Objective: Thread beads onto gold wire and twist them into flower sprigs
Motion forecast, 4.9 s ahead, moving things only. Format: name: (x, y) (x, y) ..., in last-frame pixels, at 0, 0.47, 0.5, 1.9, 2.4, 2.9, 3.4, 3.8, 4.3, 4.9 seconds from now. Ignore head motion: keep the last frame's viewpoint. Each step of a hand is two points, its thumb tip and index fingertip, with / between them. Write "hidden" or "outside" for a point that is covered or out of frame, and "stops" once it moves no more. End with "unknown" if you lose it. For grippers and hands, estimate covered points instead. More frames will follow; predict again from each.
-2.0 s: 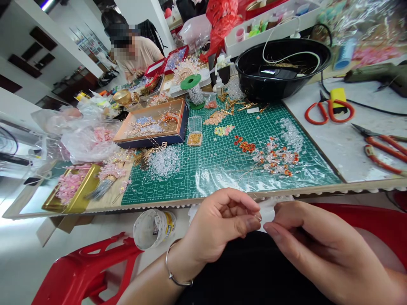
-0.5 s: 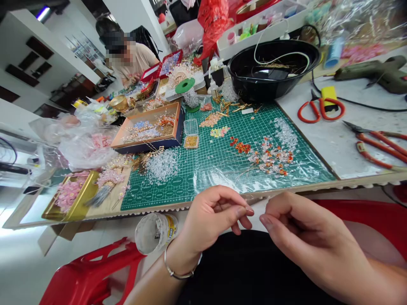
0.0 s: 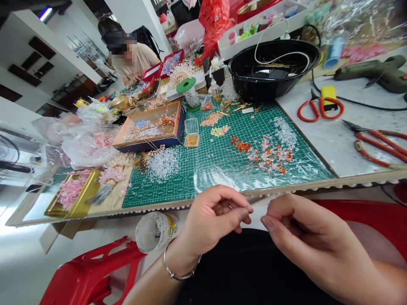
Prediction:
gold wire sprig with beads: (259, 217) (262, 220) (262, 221) hidden (276, 189) (275, 201) (264, 217) (254, 214) (246, 223) (246, 228)
orange bead: hidden hidden hidden (235, 140) (261, 186) (260, 203) (263, 217) hidden hidden hidden
left hand: (253, 216)/(245, 209) (255, 219)/(246, 212) (254, 219)/(246, 212) (234, 142)/(235, 148) (266, 188)/(252, 190) (268, 211)/(252, 204) (266, 224)/(263, 226) (245, 215)/(253, 221) (198, 154)/(203, 155) (212, 145)/(215, 144)
right hand: (264, 216)/(277, 236) (265, 222)/(282, 245) (266, 223)/(283, 246) (267, 202)/(274, 218) (280, 201)/(295, 221) (277, 218)/(291, 241) (262, 217)/(269, 235) (253, 211)/(259, 227) (250, 226)/(260, 237) (250, 230)/(258, 238)

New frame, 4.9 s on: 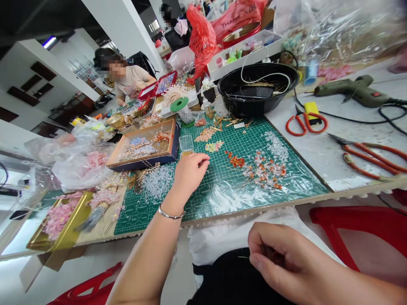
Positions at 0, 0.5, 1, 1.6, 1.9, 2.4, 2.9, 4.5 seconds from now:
gold wire sprig with beads: (246, 258) (259, 255) hidden hidden hidden hidden hidden (252, 244)
left hand: (207, 162)/(210, 162) (184, 150)/(186, 151) (189, 157)/(190, 161) (188, 157)/(189, 162) (188, 156)/(188, 161) (186, 154)/(187, 158) (196, 159)/(196, 160) (247, 246)/(254, 250)
right hand: (251, 261)/(259, 271) (261, 260)/(271, 268) (253, 253)/(260, 256) (264, 267)/(269, 270) (266, 268)/(271, 270) (267, 275)/(273, 275) (263, 272)/(279, 278) (255, 234)/(259, 261)

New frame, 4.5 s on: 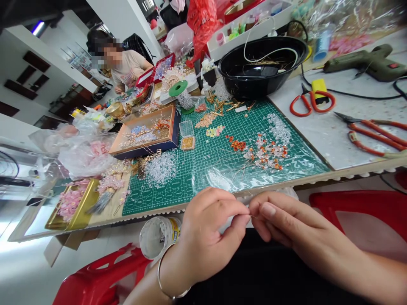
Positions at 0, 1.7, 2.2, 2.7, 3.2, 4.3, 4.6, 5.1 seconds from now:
gold wire sprig with beads: (250, 214) (223, 238) (231, 237) (236, 229) (239, 230) (241, 232) (245, 228) (253, 229)
left hand: (245, 217)/(251, 219) (225, 232)/(224, 218) (229, 224)/(228, 216) (238, 223)/(234, 214) (239, 223)/(235, 214) (249, 234)/(248, 226) (253, 239)/(251, 221) (253, 235)/(246, 226)

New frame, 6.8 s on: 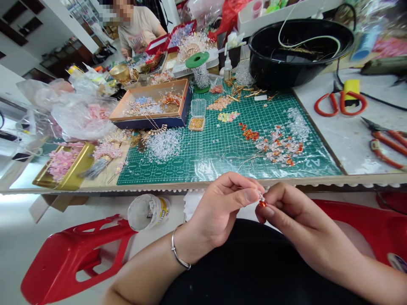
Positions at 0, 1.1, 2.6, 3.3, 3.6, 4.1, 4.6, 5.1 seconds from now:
gold wire sprig with beads: (263, 201) (250, 197) (260, 217) (258, 220) (253, 207) (260, 213) (265, 220) (266, 207)
left hand: (265, 195)/(252, 195) (251, 188)/(241, 190) (266, 207)/(252, 204) (272, 219)/(253, 213) (256, 204)/(252, 206) (260, 214)/(258, 220) (252, 213)/(250, 221) (230, 163)/(231, 171)
right hand: (261, 203)/(268, 217) (266, 213)/(273, 225) unknown

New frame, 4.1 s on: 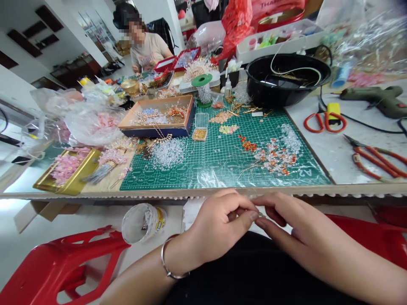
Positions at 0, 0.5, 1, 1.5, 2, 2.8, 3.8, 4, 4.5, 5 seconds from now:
gold wire sprig with beads: (259, 214) (265, 220) (265, 208) (266, 196) (266, 185) (268, 192) (269, 202) (270, 199) (275, 189) (273, 198)
left hand: (260, 214)/(258, 220) (253, 213)/(251, 221) (232, 169)/(233, 177) (214, 149)/(217, 152) (262, 188)/(252, 187) (264, 190)/(254, 190) (218, 147)/(221, 148) (221, 147)/(223, 150) (264, 189)/(259, 188) (276, 199)/(267, 194)

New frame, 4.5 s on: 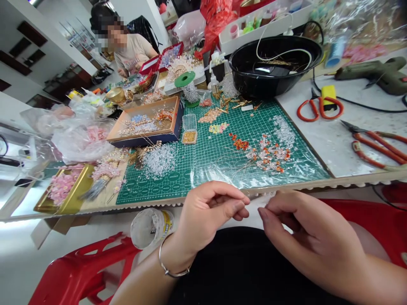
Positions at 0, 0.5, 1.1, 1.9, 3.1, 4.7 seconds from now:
gold wire sprig with beads: (261, 202) (259, 212) (272, 214) (281, 194) (267, 217) hidden
orange bead: hidden hidden hidden (244, 159) (262, 216) hidden
left hand: (248, 203)/(244, 201) (261, 215)/(252, 209) (250, 173)/(255, 179) (245, 152)/(242, 157) (265, 219)/(253, 209) (193, 137)/(191, 137)
right hand: (267, 209)/(271, 224) (265, 216)/(267, 229) (279, 208)/(284, 224) (281, 200)/(292, 217) (268, 222)/(277, 241) (284, 194)/(289, 210)

